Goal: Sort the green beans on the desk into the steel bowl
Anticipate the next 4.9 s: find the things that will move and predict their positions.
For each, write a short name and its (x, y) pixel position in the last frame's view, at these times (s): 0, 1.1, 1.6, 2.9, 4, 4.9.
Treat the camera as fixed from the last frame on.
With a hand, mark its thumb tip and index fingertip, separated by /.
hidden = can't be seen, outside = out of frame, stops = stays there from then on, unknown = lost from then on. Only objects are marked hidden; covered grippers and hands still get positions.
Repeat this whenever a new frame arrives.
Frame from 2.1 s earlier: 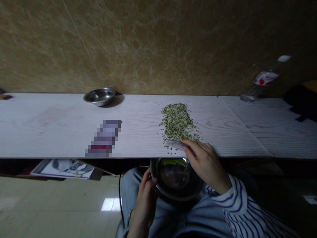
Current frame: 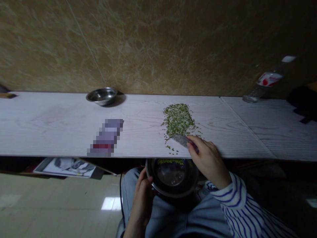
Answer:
large steel bowl: (172, 175) (167, 173) (167, 173) (161, 171) (164, 173) (169, 186)
small translucent plastic scraper: (182, 140) (174, 137) (178, 143) (166, 145) (166, 145) (187, 154)
left hand: (152, 175)/(152, 164) (147, 174)/(147, 162) (147, 174)/(146, 163) (140, 173)/(140, 162) (144, 175)/(143, 164) (146, 194)/(147, 176)
right hand: (190, 144)/(185, 138) (181, 141)/(176, 136) (187, 147)/(182, 142) (174, 145)/(169, 145) (174, 148)/(169, 145) (200, 159)/(195, 154)

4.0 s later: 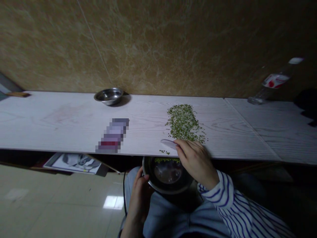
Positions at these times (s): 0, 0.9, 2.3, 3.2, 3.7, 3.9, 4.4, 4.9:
large steel bowl: (168, 171) (172, 184) (186, 181) (185, 179) (189, 181) (190, 181) stops
small translucent plastic scraper: (170, 144) (191, 153) (218, 149) (194, 144) (190, 135) (192, 133) (198, 132) (198, 138)
left hand: (148, 173)/(148, 162) (150, 190)/(151, 174) (166, 183)/(163, 172) (165, 176)/(162, 168) (169, 176)/(166, 167) (169, 176)/(167, 168) stops
right hand: (178, 147)/(173, 144) (204, 158)/(199, 153) (229, 156)/(225, 151) (203, 144)/(197, 142) (199, 135)/(193, 132) (201, 133)/(196, 130) (205, 133)/(200, 130) (205, 140)/(200, 137)

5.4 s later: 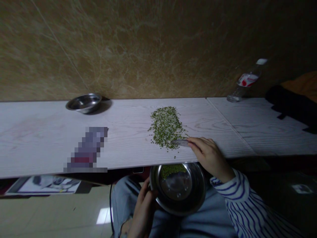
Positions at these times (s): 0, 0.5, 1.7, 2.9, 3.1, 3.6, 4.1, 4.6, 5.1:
small translucent plastic scraper: (182, 142) (182, 148) (185, 146) (182, 150) (184, 147) (182, 150) (180, 148) (179, 150) (178, 151)
left hand: (156, 188)/(154, 174) (156, 188)/(155, 174) (155, 188)/(154, 175) (152, 188)/(150, 173) (151, 188)/(150, 174) (152, 189)/(150, 173) (151, 188)/(150, 173) (149, 188)/(148, 174) (153, 189)/(151, 174)
right hand: (190, 144)/(186, 141) (191, 149)/(186, 146) (194, 148)/(189, 144) (192, 150)/(187, 147) (193, 150)/(188, 146) (190, 151)/(186, 147) (189, 150)/(185, 146) (188, 151)/(183, 147) (189, 153)/(184, 148)

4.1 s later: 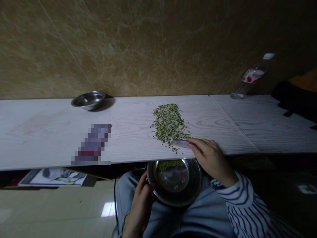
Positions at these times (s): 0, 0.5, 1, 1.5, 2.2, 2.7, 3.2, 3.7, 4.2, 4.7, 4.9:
large steel bowl: (174, 179) (173, 178) (176, 179) (178, 179) (171, 177) (172, 178) (171, 178) (167, 181) (166, 180) (153, 181) (148, 181)
small translucent plastic scraper: (182, 143) (181, 146) (180, 146) (177, 153) (176, 145) (181, 145) (177, 148) (167, 150) (170, 158) (144, 151) (142, 159)
left hand: (153, 181)/(152, 168) (152, 182)/(151, 168) (155, 183)/(153, 169) (158, 183)/(156, 169) (150, 183)/(149, 169) (150, 182)/(149, 169) (150, 183)/(149, 169) (144, 187)/(144, 172) (144, 185)/(144, 170) unknown
right hand: (191, 146)/(187, 141) (190, 147)/(185, 143) (191, 149)/(185, 144) (188, 156)/(182, 152) (186, 148)/(181, 144) (191, 148)/(185, 143) (187, 150)/(182, 146) (177, 153)/(171, 149) (180, 160)/(175, 156) (153, 152)/(147, 152) (153, 158)/(146, 159)

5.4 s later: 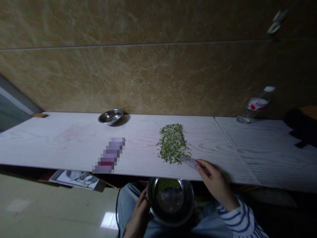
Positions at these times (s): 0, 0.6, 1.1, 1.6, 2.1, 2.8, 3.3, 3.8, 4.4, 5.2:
large steel bowl: (170, 198) (171, 192) (170, 196) (172, 193) (172, 193) (170, 192) (170, 191) (170, 191) (170, 191) (173, 192)
small translucent plastic scraper: (191, 162) (174, 157) (166, 157) (171, 150) (176, 145) (168, 156) (176, 159) (176, 164) (172, 165) (174, 166)
left hand: (149, 196)/(150, 186) (151, 190)/(151, 180) (150, 191)/(148, 182) (151, 189)/(148, 181) (151, 191)/(149, 181) (151, 191)/(150, 181) (151, 190)/(150, 180) (152, 191)/(151, 179) (152, 190)/(152, 179) (154, 192)/(154, 180)
right hand: (197, 166)/(194, 162) (180, 162)/(177, 159) (172, 160)/(169, 158) (178, 153)/(176, 150) (181, 148)/(179, 146) (177, 160)/(173, 158) (185, 165)/(181, 163) (184, 169)/(180, 168) (182, 170)/(176, 169) (181, 175)/(178, 172)

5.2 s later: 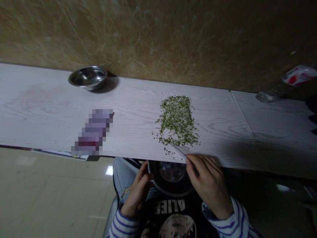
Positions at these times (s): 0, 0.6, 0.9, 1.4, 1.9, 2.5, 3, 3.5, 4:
large steel bowl: (172, 173) (169, 172) (168, 171) (162, 169) (159, 167) (156, 166) (154, 165) (152, 165) (150, 166)
small translucent plastic scraper: (179, 151) (174, 152) (172, 150) (168, 147) (165, 145) (164, 141) (161, 140) (159, 136) (153, 137)
left hand: (152, 173)/(151, 159) (150, 174)/(150, 159) (148, 173)/(147, 159) (141, 172)/(140, 159) (139, 171)/(138, 157) (136, 170)/(136, 157) (134, 169)/(134, 156) (131, 170)/(132, 156) (130, 170)/(131, 156)
right hand: (188, 162)/(184, 159) (181, 162)/(178, 158) (179, 158)/(176, 154) (174, 155)/(171, 151) (171, 152)/(169, 147) (170, 148)/(168, 144) (168, 146)/(166, 142) (165, 142)/(163, 138) (161, 141)/(159, 138)

